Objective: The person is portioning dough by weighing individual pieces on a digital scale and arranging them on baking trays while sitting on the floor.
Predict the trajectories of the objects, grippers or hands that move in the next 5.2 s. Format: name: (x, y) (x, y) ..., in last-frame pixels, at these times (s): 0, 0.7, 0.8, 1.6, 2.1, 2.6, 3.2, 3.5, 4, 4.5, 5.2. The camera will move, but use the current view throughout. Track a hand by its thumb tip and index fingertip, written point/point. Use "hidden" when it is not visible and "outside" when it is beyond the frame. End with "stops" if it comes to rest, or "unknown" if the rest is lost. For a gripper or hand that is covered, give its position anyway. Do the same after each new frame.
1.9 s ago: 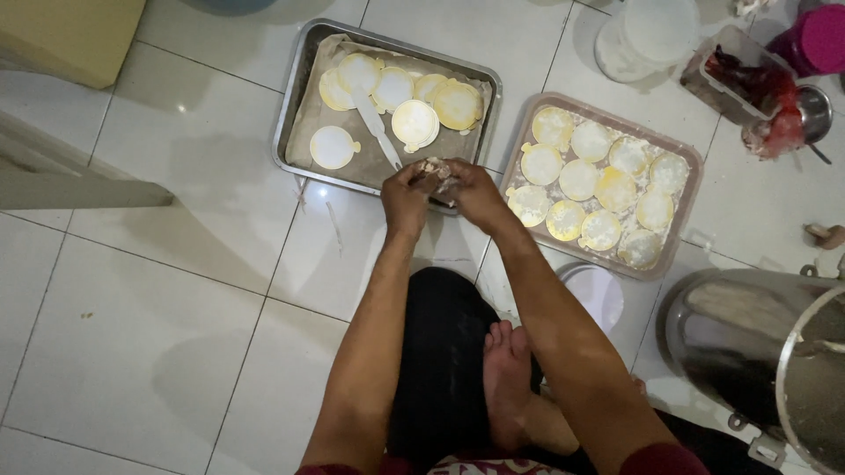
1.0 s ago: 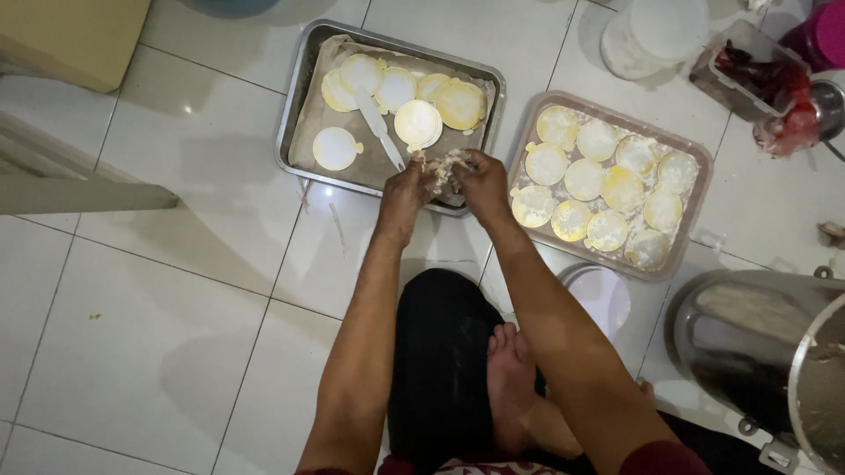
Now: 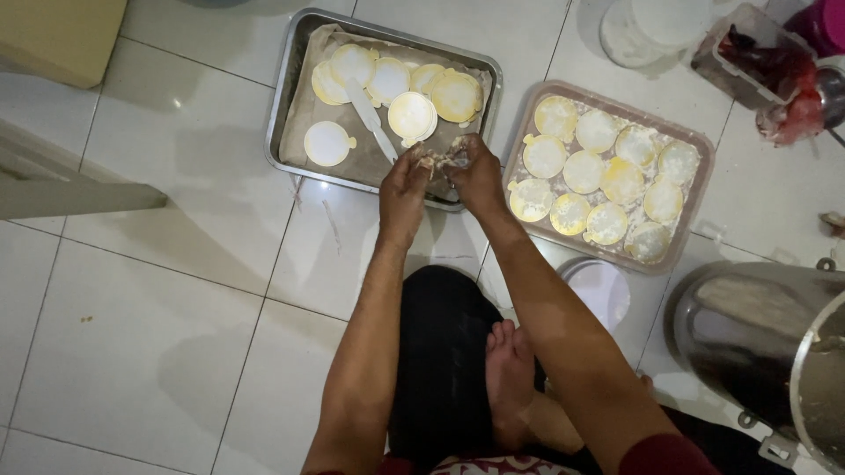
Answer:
left hand: (427, 167)/(419, 144) (421, 158)/(420, 147) (421, 159)/(421, 148) (432, 153)/(419, 143) (393, 151)/(428, 150) (425, 167)/(440, 161) (398, 154)/(432, 147) (426, 162)/(433, 169) (441, 176)/(443, 171) (405, 158)/(432, 162) (403, 164)/(430, 155)
right hand: (445, 165)/(453, 147) (445, 165)/(441, 152) (441, 167)/(441, 153) (435, 198)/(429, 178) (426, 181)/(423, 164) (440, 161)/(445, 147) (437, 188)/(434, 171) (441, 181)/(442, 156) (445, 173)/(443, 129) (445, 170)/(446, 130) (436, 176)/(438, 157)

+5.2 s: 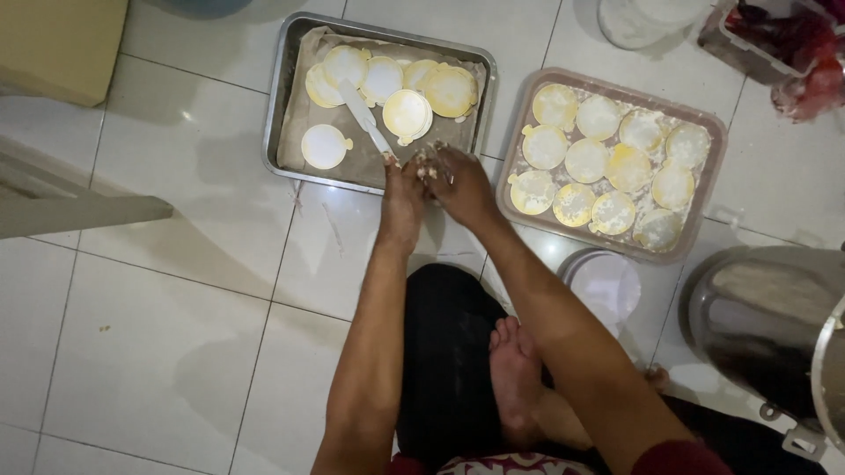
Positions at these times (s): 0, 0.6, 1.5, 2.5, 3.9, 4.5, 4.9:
left hand: (397, 160)/(426, 149) (424, 166)/(423, 167) (437, 175)/(438, 146) (405, 168)/(403, 151) (403, 144)/(424, 138) (427, 153)/(428, 132) (430, 154)/(421, 136)
right hand: (431, 171)/(434, 151) (430, 180)/(436, 142) (443, 161)/(441, 147) (437, 172)/(437, 152) (448, 138)/(421, 136) (447, 144)/(440, 130) (452, 145)/(431, 139)

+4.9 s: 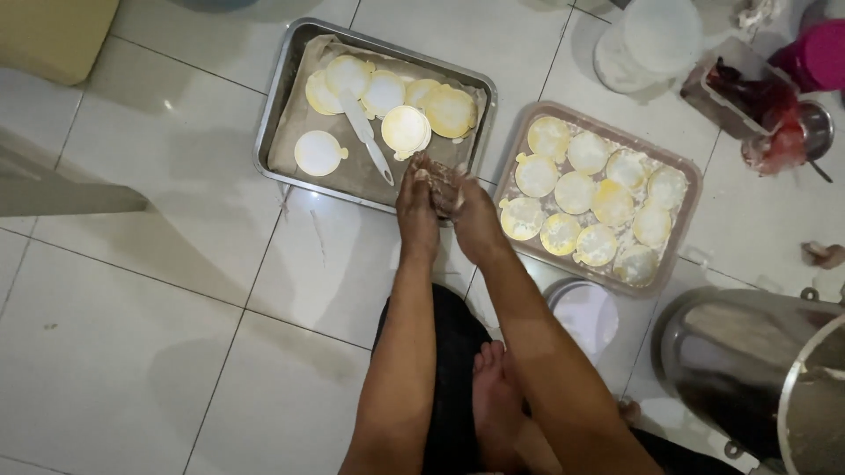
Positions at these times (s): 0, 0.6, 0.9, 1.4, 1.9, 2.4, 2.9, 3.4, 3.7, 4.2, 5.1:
left hand: (427, 173)/(416, 154) (409, 177)/(407, 166) (407, 175)/(405, 165) (410, 183)/(420, 176) (409, 180)/(415, 178) (399, 175)/(418, 180) (415, 181)/(421, 170) (427, 169)/(425, 163) (419, 169)/(426, 162) (413, 180)/(416, 169) (415, 181)/(420, 173)
right hand: (450, 167)/(428, 158) (473, 164)/(426, 165) (438, 181)/(421, 176) (422, 182)/(417, 163) (435, 181)/(423, 163) (425, 186)/(419, 170) (434, 165)/(434, 169) (435, 185)/(417, 173) (441, 193)/(424, 174) (438, 180)/(434, 165) (440, 178)/(441, 176)

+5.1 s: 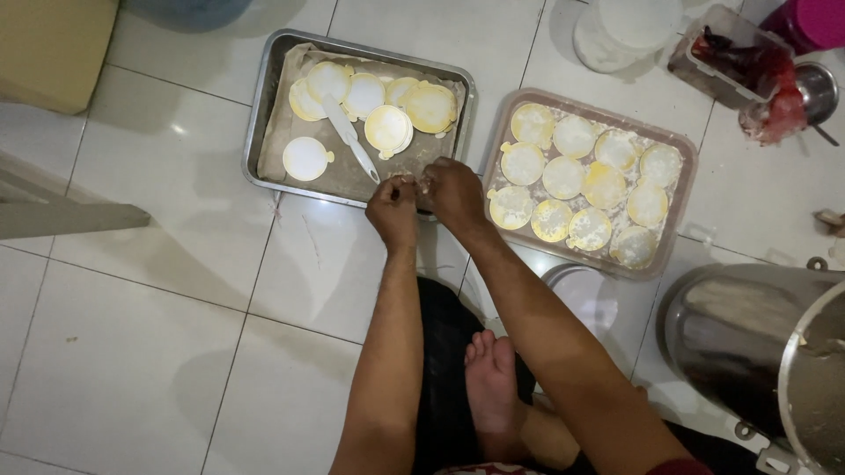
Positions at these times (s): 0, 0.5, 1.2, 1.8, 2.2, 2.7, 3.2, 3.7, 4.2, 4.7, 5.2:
left hand: (405, 183)/(409, 175) (401, 179)/(405, 164) (390, 165)/(409, 158) (402, 178)/(398, 165) (429, 202)/(422, 177) outside outside outside outside outside outside
right hand: (427, 178)/(429, 177) (424, 173)/(430, 190) (416, 201)/(397, 185) (430, 179)/(428, 170) (468, 203)/(462, 190) outside outside outside outside outside outside

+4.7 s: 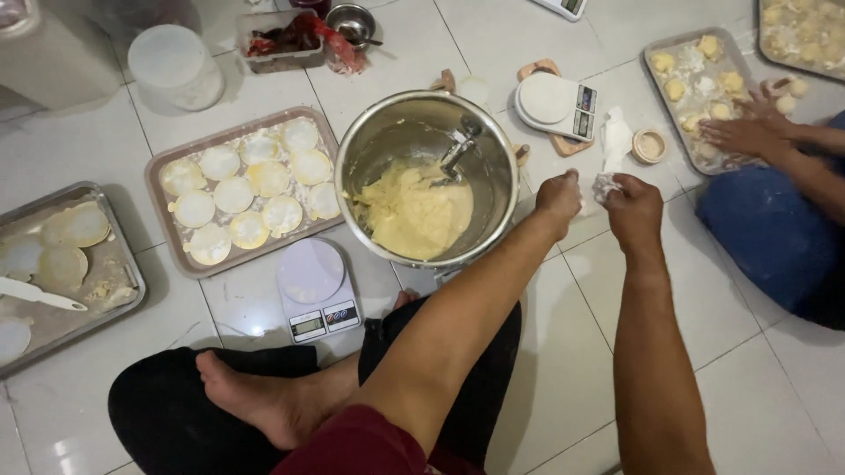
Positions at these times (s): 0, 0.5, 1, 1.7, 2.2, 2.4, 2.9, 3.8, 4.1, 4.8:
small piece of yellow dough: hidden hidden hidden hidden hidden hidden (404, 156) (381, 148) (340, 117) (284, 287)
left hand: (570, 169)/(583, 190) (604, 194)/(603, 193) (599, 194)/(602, 202) (366, 133)/(372, 121) (358, 169)/(362, 151) (344, 170)/(344, 142) (374, 187)/(381, 182) (367, 203)/(368, 175) (299, 190)/(313, 161) (267, 299)/(269, 285)
right hand: (606, 192)/(607, 178) (585, 211)/(579, 207) (598, 222)/(597, 218) (419, 178)/(408, 165) (357, 181)/(355, 174) (379, 189)/(379, 181) (406, 173)/(408, 148) (379, 156)/(375, 135) (351, 166)/(336, 113) (292, 288)/(322, 231)

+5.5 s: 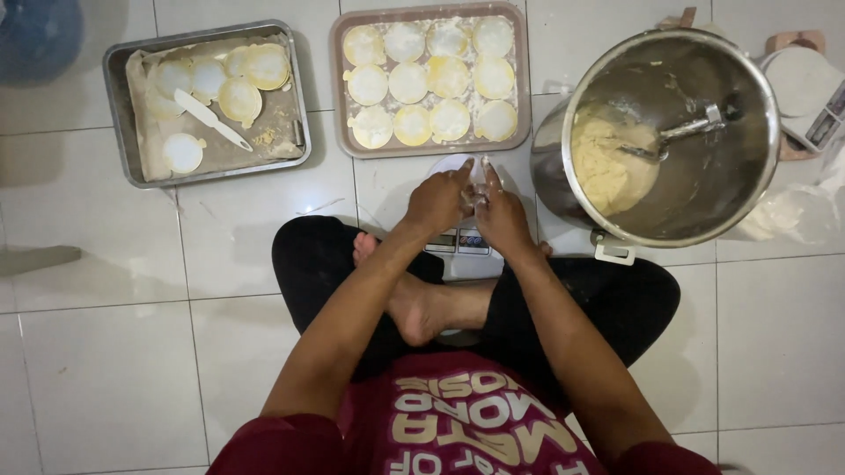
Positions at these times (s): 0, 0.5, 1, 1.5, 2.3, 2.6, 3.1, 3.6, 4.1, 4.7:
small piece of yellow dough: (471, 198) (469, 197) (462, 188) (460, 180) (460, 180) (460, 180) (460, 180) (472, 181) (431, 145) (416, 154)
left hand: (462, 207)/(470, 160) (452, 207)/(466, 153) (421, 186)/(431, 137) (420, 181)/(421, 143) (415, 176)/(415, 144) (415, 174)/(414, 144) (413, 174)/(412, 145) (456, 177)/(466, 171) (438, 154)/(430, 144) (423, 162)/(414, 155)
right hand: (482, 204)/(486, 165) (466, 201)/(488, 156) (475, 200)/(489, 165) (487, 199)/(482, 160) (499, 203)/(500, 164) (490, 218)/(484, 184) (474, 246)/(462, 222) (473, 251)/(463, 230) (470, 247)/(458, 227) (466, 249)/(456, 223)

